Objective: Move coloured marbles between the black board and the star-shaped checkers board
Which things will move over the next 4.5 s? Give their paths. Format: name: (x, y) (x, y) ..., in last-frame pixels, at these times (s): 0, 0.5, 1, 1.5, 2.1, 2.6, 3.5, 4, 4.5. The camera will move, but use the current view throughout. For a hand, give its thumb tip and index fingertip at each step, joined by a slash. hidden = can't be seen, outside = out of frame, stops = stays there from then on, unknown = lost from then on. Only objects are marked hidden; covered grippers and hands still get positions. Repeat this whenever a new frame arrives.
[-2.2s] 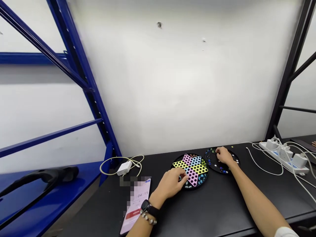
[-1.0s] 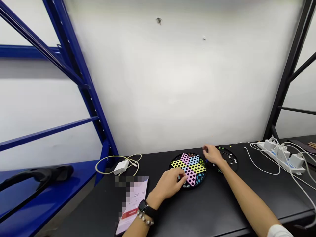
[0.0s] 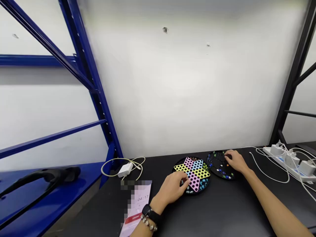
handful of dark blue marbles: hidden hidden hidden hidden hidden (229, 151) (225, 170) hidden hidden
left hand: (189, 180)/(188, 184) (190, 181)/(189, 186) (190, 181)/(189, 185) (191, 181)/(190, 186) (191, 183)/(190, 187) (192, 182)/(190, 188) (194, 182)/(192, 188) (200, 200)/(199, 199) (196, 185)/(194, 190)
right hand: (225, 157)/(223, 156) (216, 169)/(213, 166) (210, 166)/(206, 164) (211, 160)/(209, 155) (208, 158)/(208, 157) (224, 145)/(224, 150) (225, 178)/(228, 178) unknown

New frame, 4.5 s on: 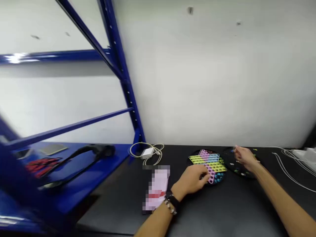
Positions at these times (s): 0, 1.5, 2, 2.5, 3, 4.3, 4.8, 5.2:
left hand: (213, 177)/(211, 181) (211, 172)/(209, 178) (211, 171)/(207, 178) (211, 172)/(208, 178) (213, 174)/(211, 181) (173, 176)/(174, 177) (196, 153)/(197, 153) (199, 150)/(201, 152)

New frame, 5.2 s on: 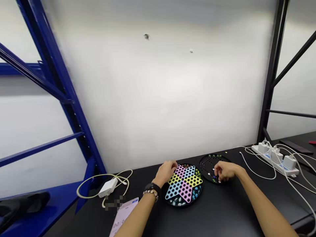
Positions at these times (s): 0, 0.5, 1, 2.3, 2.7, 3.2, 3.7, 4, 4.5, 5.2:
left hand: (175, 167)/(177, 168) (199, 198)/(202, 199) (199, 207)/(203, 207) (197, 202)/(200, 203) (195, 200)/(199, 202) (194, 196)/(198, 200) stops
right hand: (220, 180)/(217, 176) (221, 158)/(220, 154) (206, 155)/(208, 155) (207, 157)/(206, 156) (208, 156)/(210, 159) unknown

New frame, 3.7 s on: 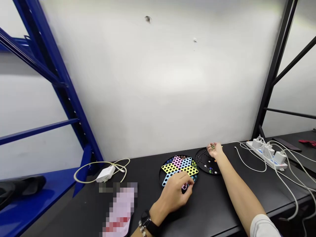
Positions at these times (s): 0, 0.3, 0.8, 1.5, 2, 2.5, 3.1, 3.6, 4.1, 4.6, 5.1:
left hand: (189, 184)/(192, 187) (189, 184)/(192, 187) (188, 186)/(191, 188) (188, 185)/(191, 188) (188, 186)/(191, 188) (188, 184)/(191, 186) (186, 178)/(189, 178) (179, 173)/(181, 174) (161, 172)/(162, 172) (158, 173)/(157, 176) (162, 170)/(160, 173)
right hand: (212, 138)/(212, 143) (204, 151)/(209, 155) unknown

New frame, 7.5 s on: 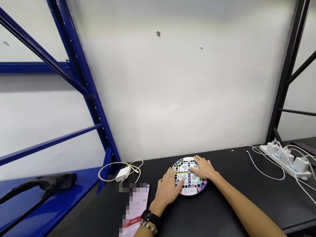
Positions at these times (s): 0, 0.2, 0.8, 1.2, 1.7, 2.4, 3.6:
round black game board with colourful printed face: (190, 176) (189, 176) (189, 177) (190, 177) (189, 178) (188, 177) (176, 173)
left hand: (181, 178)/(175, 167) (182, 178)/(174, 168) (182, 179)/(174, 168) (184, 182)/(176, 170) (184, 182)/(175, 169) (181, 183)/(172, 171) (175, 174)/(169, 167)
right hand: (190, 169)/(194, 157) (188, 172)/(191, 158) (187, 174)/(191, 159) (188, 177)/(191, 162) (187, 179)/(190, 163) (186, 180)/(188, 164) (172, 176)/(180, 157)

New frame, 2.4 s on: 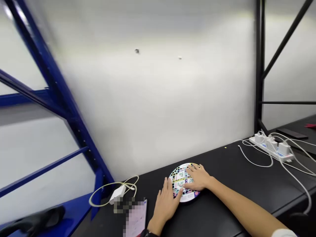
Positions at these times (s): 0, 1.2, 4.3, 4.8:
round black game board with colourful printed face: (185, 182) (172, 181) (222, 166) (222, 166)
left hand: (179, 190)/(169, 179) (172, 181)/(166, 176) unknown
right hand: (184, 186)/(185, 169) (168, 184)/(176, 163) (198, 171)/(202, 168) (199, 171)/(201, 168)

